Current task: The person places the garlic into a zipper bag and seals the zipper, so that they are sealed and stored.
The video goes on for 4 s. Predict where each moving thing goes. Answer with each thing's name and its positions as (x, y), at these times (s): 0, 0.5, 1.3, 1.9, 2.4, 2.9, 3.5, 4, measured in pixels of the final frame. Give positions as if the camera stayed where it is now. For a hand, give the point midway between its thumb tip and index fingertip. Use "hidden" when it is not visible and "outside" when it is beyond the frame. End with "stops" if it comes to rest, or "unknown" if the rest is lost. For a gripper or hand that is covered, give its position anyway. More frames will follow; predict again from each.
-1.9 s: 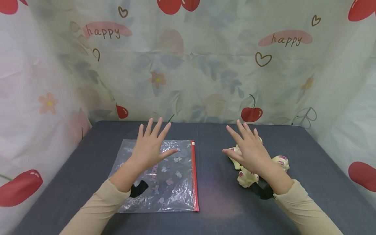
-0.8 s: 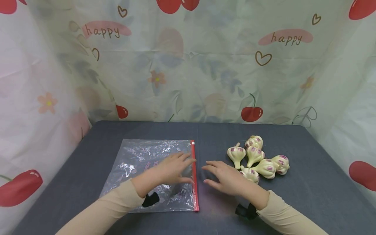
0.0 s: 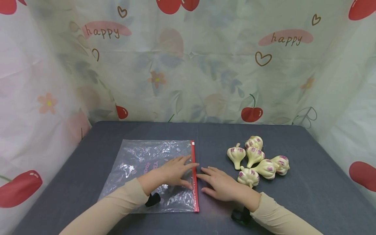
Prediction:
clear plastic bag with red zipper: (154, 175) (154, 175) (153, 174) (154, 171) (154, 168) stops
left hand: (196, 173) (196, 174) (193, 174) (188, 166) (185, 159) (181, 161) stops
right hand: (198, 180) (197, 182) (194, 186) stops

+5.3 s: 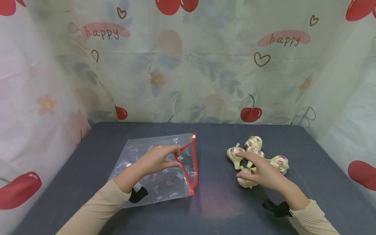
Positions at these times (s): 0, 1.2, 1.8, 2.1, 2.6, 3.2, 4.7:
white and purple garlic bulb: (247, 178) (248, 178) (248, 178) (246, 175) (241, 168) (234, 161) (206, 159)
right hand: (234, 163) (239, 175) (238, 174) (236, 171) (231, 165) (224, 160) (200, 158)

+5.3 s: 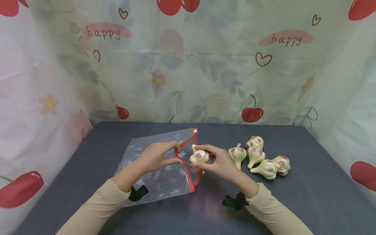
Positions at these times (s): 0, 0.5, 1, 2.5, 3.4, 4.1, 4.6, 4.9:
white and purple garlic bulb: (200, 158) (195, 158) (177, 169) stops
right hand: (194, 155) (190, 156) (188, 157) (223, 148) (237, 144) (234, 148) stops

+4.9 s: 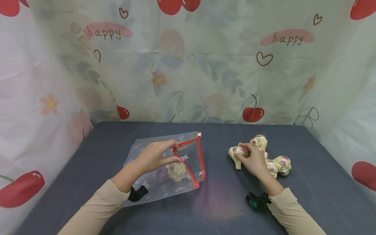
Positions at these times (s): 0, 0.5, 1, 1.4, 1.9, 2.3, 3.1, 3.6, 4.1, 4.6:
white and purple garlic bulb: (237, 154) (237, 152) (236, 150) (233, 149) (229, 148) (224, 148) (213, 148) (204, 150) (196, 155) (190, 157)
right hand: (235, 148) (236, 146) (236, 144) (231, 144) (228, 144) (224, 144) (214, 145) (206, 147) (197, 152) (192, 154)

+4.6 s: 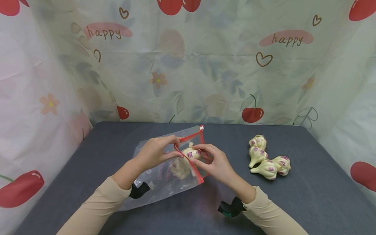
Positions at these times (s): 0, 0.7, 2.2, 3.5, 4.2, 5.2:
white and purple garlic bulb: (179, 168) (171, 169) (168, 169) stops
white and purple garlic bulb: (190, 157) (184, 164) (182, 164) stops
right hand: (192, 154) (188, 157) (217, 148) (258, 153) (262, 161) (263, 164)

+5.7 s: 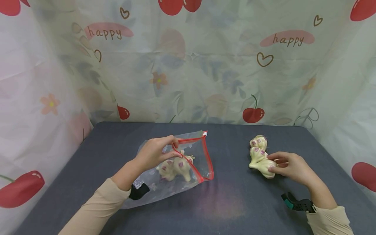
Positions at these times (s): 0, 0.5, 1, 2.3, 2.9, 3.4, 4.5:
clear plastic bag with red zipper: (167, 169) (168, 169) (167, 169) (167, 167) (166, 164) (166, 165) (168, 159)
white and purple garlic bulb: (183, 166) (183, 166) (183, 165) (182, 162) (181, 158) (181, 158) (179, 156)
white and purple garlic bulb: (266, 168) (262, 162) (257, 156) (240, 149) (234, 146) (226, 144) (206, 146)
left hand: (178, 152) (178, 152) (178, 151) (176, 148) (174, 143) (174, 142) (172, 135)
right hand: (264, 162) (262, 157) (258, 152) (243, 145) (238, 142) (231, 141) (211, 144)

